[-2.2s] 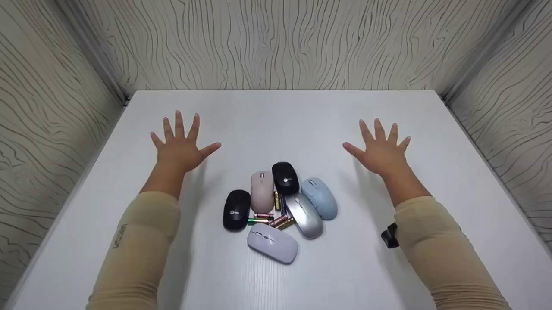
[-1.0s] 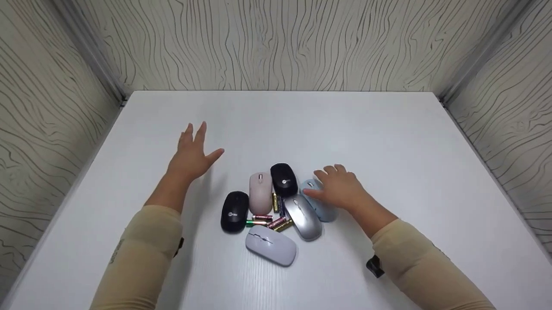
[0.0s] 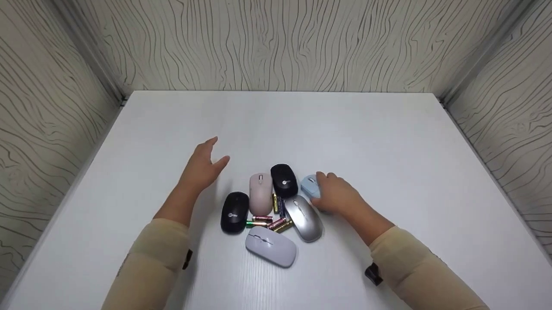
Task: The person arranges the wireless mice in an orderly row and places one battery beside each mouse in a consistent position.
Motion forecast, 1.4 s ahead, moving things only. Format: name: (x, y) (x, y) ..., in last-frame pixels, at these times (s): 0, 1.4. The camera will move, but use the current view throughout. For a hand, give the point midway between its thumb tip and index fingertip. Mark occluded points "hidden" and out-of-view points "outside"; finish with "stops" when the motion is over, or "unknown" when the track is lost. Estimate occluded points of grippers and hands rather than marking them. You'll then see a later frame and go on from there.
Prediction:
light blue mouse: (317, 195) (338, 148)
right hand: (323, 194) (344, 150)

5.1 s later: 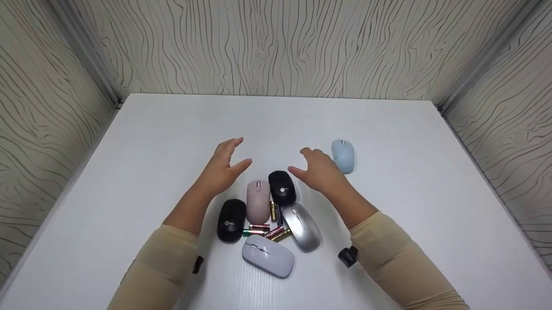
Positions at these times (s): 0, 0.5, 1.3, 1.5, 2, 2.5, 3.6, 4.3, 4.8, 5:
black mouse with white logo: (282, 188) (280, 188) (283, 183) (287, 175) (296, 156) stops
right hand: (303, 167) (286, 186) (289, 187) (293, 178) (302, 161) (299, 159) (298, 150) (307, 154) (314, 172) (314, 174)

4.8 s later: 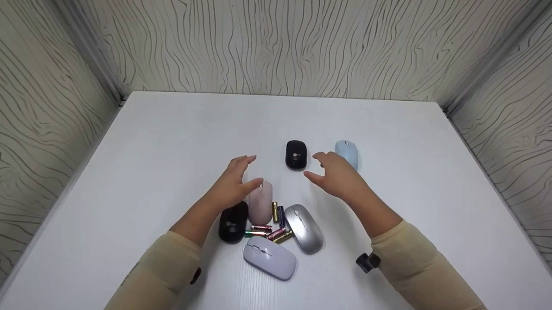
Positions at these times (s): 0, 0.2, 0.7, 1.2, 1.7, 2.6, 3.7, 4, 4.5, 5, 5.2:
pink mouse: (260, 202) (260, 202) (261, 202) (266, 195) (267, 195) (252, 164) (245, 153) stops
left hand: (266, 175) (266, 182) (271, 204) (274, 197) (275, 196) (258, 164) (250, 153) (252, 155) (251, 155) (245, 153) (242, 155)

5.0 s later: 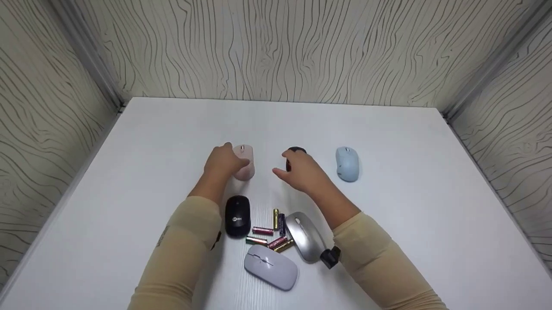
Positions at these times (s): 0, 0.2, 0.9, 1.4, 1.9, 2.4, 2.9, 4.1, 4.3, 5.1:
silver mouse: (305, 237) (305, 237) (305, 237) (305, 237) (305, 237) (305, 237) (305, 236) (307, 207) (306, 207) (302, 210)
left hand: (246, 160) (243, 162) (248, 198) (250, 210) (252, 211) (253, 203) (255, 202) (285, 197) stops

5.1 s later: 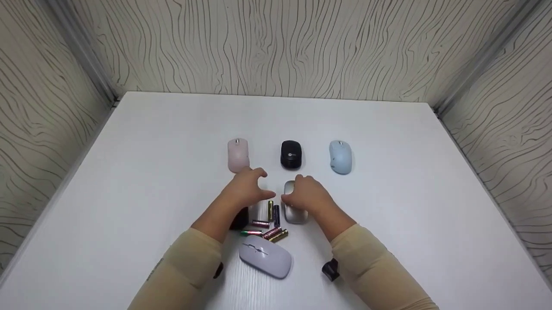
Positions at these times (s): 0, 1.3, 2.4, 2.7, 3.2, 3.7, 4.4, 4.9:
lavender mouse: (266, 257) (266, 257) (264, 256) (266, 248) (296, 204) (327, 191) (348, 197) (347, 200)
left hand: (277, 192) (260, 199) (260, 203) (261, 200) (275, 191) (299, 185) (316, 196) (315, 199)
right hand: (298, 197) (269, 246) (271, 268) (273, 253) (297, 212) (329, 188) (350, 192) (349, 195)

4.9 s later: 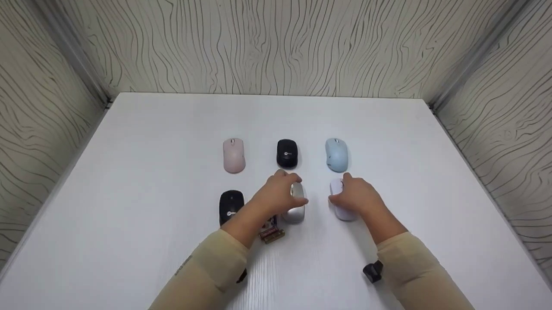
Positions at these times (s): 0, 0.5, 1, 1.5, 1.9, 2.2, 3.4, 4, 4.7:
yellow-gold battery: (267, 211) (267, 211) (267, 211) (267, 211) (267, 211) (267, 211) (267, 209) (266, 210) (267, 194)
left hand: (311, 198) (309, 196) (305, 192) (286, 187) (268, 186) (264, 189) (255, 202) (255, 202) (251, 197)
right hand: (345, 193) (344, 195) (341, 188) (326, 184) (308, 189) (298, 189) (276, 216) (276, 219) (275, 201)

